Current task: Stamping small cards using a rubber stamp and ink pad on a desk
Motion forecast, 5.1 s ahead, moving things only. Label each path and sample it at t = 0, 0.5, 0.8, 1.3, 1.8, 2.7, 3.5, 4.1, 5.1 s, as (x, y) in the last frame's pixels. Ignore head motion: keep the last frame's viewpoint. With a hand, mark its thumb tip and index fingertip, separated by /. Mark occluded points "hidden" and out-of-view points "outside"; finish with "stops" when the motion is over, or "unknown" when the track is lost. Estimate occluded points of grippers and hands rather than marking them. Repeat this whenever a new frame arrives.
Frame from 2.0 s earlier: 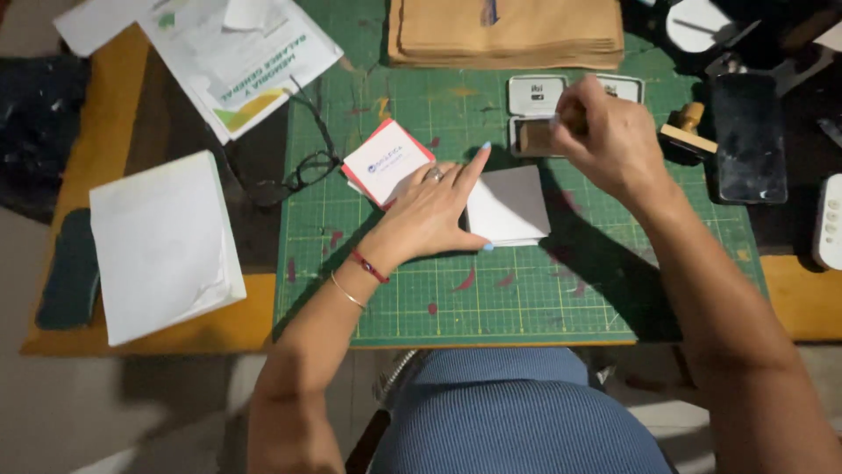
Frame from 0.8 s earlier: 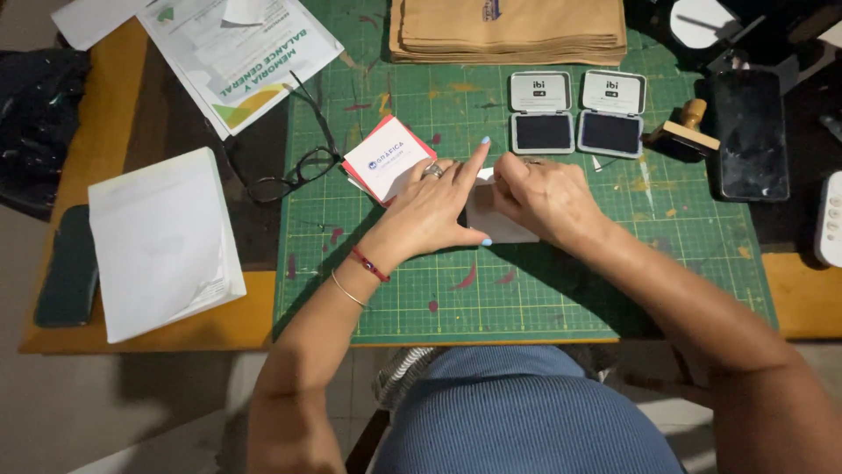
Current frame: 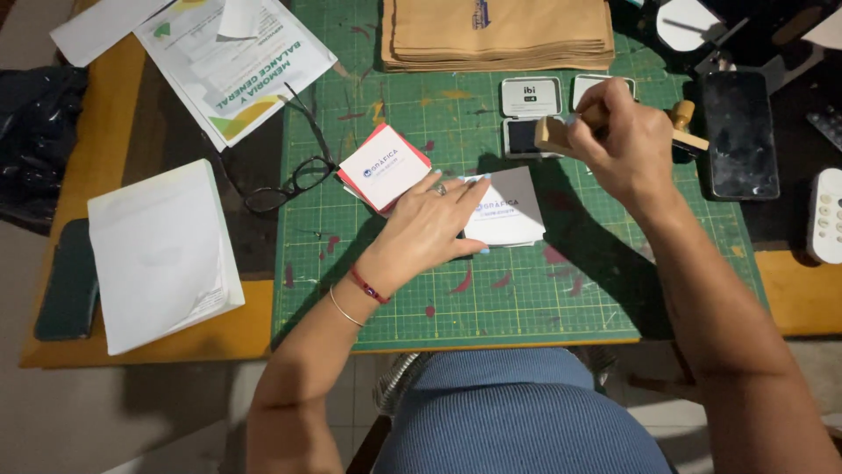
wooden rubber stamp: (571, 133) (579, 123) (544, 131) (541, 130) (539, 131) (500, 197) (499, 197) (611, 119) (604, 128)
small white card: (503, 205) (500, 201) (419, 117) (382, 169) (378, 169) (378, 169) (378, 169) (378, 169) hidden
small white card: hidden hidden (499, 208) (499, 208) (499, 208) (499, 208) (499, 208) (499, 208) (431, 138)
left hand: (483, 250)/(485, 179) (476, 218)/(488, 212) (390, 154)/(406, 120) (393, 214)/(379, 159) (480, 254)/(474, 156) (477, 250)/(475, 150) (479, 248)/(476, 152) (480, 241)/(485, 167) (411, 142)/(405, 124)
right hand: (581, 124)/(590, 106) (590, 110)/(599, 95) (547, 123)/(549, 104) (535, 124)/(546, 106) (538, 118)/(547, 105) (495, 199)/(500, 181) (492, 202)/(503, 184) (611, 104)/(628, 92) (607, 117)/(619, 105)

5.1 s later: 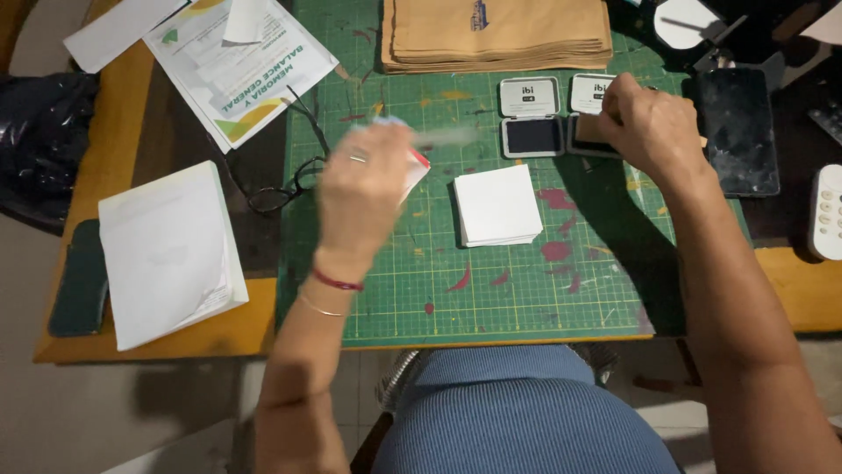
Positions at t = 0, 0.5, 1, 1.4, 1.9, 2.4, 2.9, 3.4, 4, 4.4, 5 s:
wooden rubber stamp: (603, 126) (602, 126) (595, 121) (500, 196) (496, 194) (499, 195) (550, 148) (610, 108) (600, 120) stops
small white card: (428, 137) (374, 160) (366, 167) (366, 167) (366, 167) (366, 167) (366, 167) (366, 167) (366, 167) hidden hidden
small white card: (497, 204) (497, 204) (497, 204) (497, 204) (497, 204) (497, 204) (497, 204) (510, 190) (399, 140) (364, 177) (367, 174)
left hand: (409, 141)/(402, 123) (425, 194)/(398, 174) (478, 250)/(466, 153) (474, 246)/(466, 148) (477, 244)/(466, 147) (473, 228)/(466, 183) (473, 221)/(456, 221) (487, 199)/(473, 149) (348, 131)/(359, 117) (312, 151)/(312, 159) (488, 243)/(479, 156)
right hand: (606, 116)/(617, 104) (600, 112)/(616, 99) (599, 107)/(614, 94) (487, 193)/(502, 176) (482, 195)/(498, 176) (485, 197)/(497, 179) (542, 145)/(557, 122) (618, 92)/(633, 81) (602, 106)/(615, 95) stops

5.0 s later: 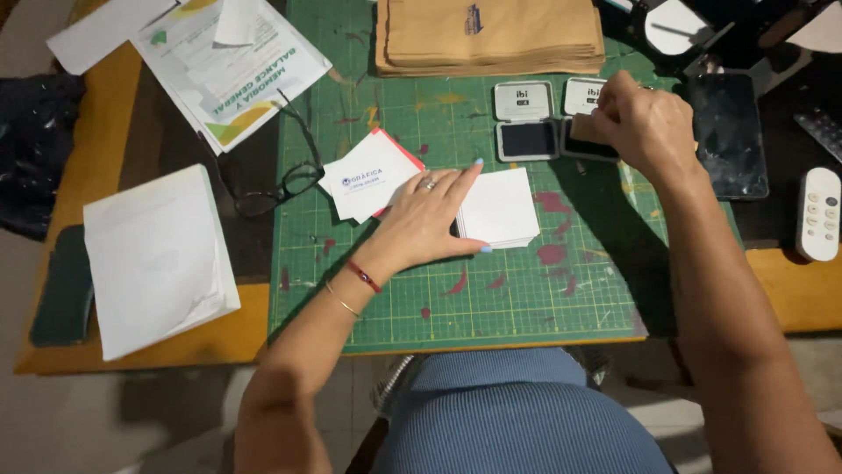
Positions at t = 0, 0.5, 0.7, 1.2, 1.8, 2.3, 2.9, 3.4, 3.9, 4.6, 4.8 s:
wooden rubber stamp: (599, 126) (596, 126) (522, 185) (495, 203) (494, 204) (578, 143) (587, 138) (588, 139) (590, 136) (596, 133) (596, 130)
small white card: (497, 205) (497, 205) (497, 205) (497, 205) (497, 205) (497, 205) (498, 215) (504, 225) (505, 225) (376, 159) (375, 170)
left hand: (486, 250)/(478, 164) (481, 248)/(477, 160) (481, 251)/(474, 156) (476, 251)/(470, 152) (479, 247)/(473, 156) (476, 245)/(477, 175) (463, 222)/(474, 190) (484, 242)/(481, 197) (495, 273)/(495, 214) (347, 165)/(363, 143) (352, 184)/(374, 186)
right hand: (597, 112)/(612, 99) (582, 114)/(613, 101) (516, 187)/(527, 152) (482, 208)/(499, 190) (489, 206)/(496, 187) (586, 131)/(595, 114) (594, 119)/(600, 107) (595, 122)/(603, 106) (594, 120)/(603, 103) (600, 114)/(608, 100) (602, 111)/(614, 99)

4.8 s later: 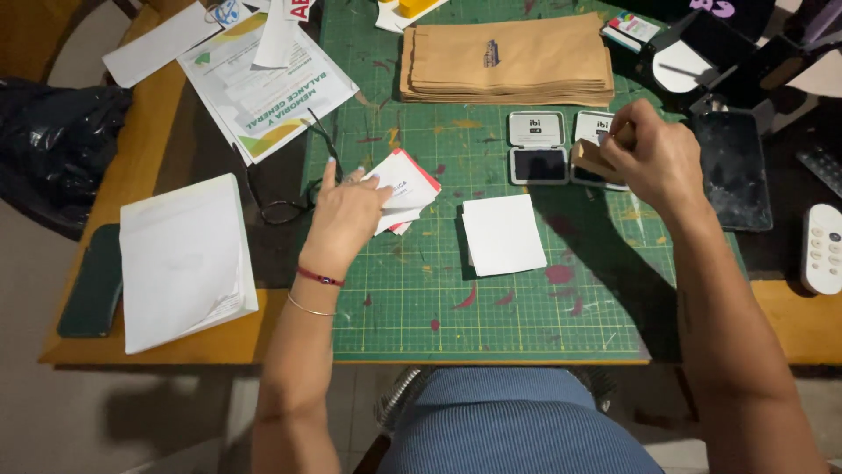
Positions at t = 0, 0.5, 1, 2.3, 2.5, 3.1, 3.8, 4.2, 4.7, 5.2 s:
wooden rubber stamp: (603, 157) (607, 155) (611, 152) (612, 152) (611, 150) (612, 151) (630, 144) (629, 144) (606, 157) (607, 154)
left hand: (370, 199)/(390, 202) (417, 224)/(387, 183) (425, 216)/(396, 147) (408, 229)/(392, 158) (407, 224)/(393, 158) (422, 214)/(392, 148) (417, 222)/(394, 147) (422, 210)/(399, 146) (424, 206)/(408, 148) (424, 204)/(410, 148)
right hand: (608, 140)/(619, 129) (615, 137)/(625, 127) (616, 133)/(627, 121) (619, 135)/(629, 124) (618, 133)/(628, 122) (616, 135)/(630, 124) (642, 126)/(652, 114) (636, 129)/(653, 114) (604, 142)/(620, 132) (596, 140)/(623, 133)

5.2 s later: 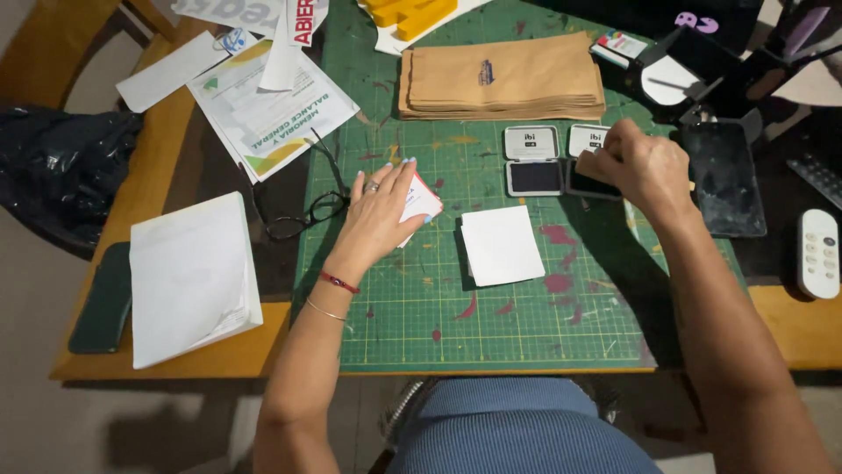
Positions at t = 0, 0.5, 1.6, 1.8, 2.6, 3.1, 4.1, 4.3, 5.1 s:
wooden rubber stamp: (603, 166) (603, 167) (607, 166) (610, 167) (597, 162) (524, 219) (504, 231) stops
left hand: (425, 217)/(410, 164) (428, 217)/(414, 165) (446, 221)/(437, 169) (467, 236)/(462, 183) (486, 280)/(479, 195) (493, 296)/(481, 210) (480, 280)/(478, 191) stops
right hand: (592, 153)/(617, 146) (600, 153)/(614, 144) (607, 156)/(621, 145) (610, 156)/(623, 144) (594, 150)/(614, 138) (515, 218)/(526, 198) (490, 236)/(506, 219) stops

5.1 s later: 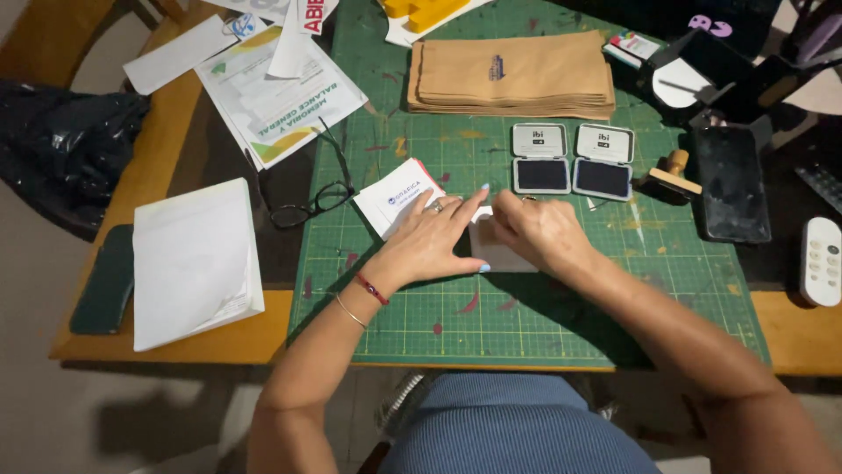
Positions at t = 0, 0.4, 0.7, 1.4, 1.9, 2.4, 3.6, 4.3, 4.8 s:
wooden rubber stamp: (507, 228) (551, 190) (583, 167) (591, 162) (597, 157) (547, 166) (504, 230) (506, 227) (555, 187)
small white card: (504, 241) (504, 241) (504, 241) (475, 209) (405, 195) (410, 194) (399, 198) stops
left hand: (486, 269)/(484, 189) (486, 273)/(495, 211) (487, 269)/(497, 225) (469, 212)/(477, 201) (387, 217)/(387, 231) (429, 232)/(429, 192) (488, 273)/(485, 193) (493, 261)/(481, 214) (486, 262)/(503, 216)
right hand: (495, 229)/(509, 214) (549, 192)/(560, 172) (583, 163)/(601, 148) (590, 152)/(606, 140) (596, 149)/(613, 136) (543, 160)/(554, 148) (496, 227)/(508, 214) (494, 229)/(506, 214) (549, 183)/(566, 162)

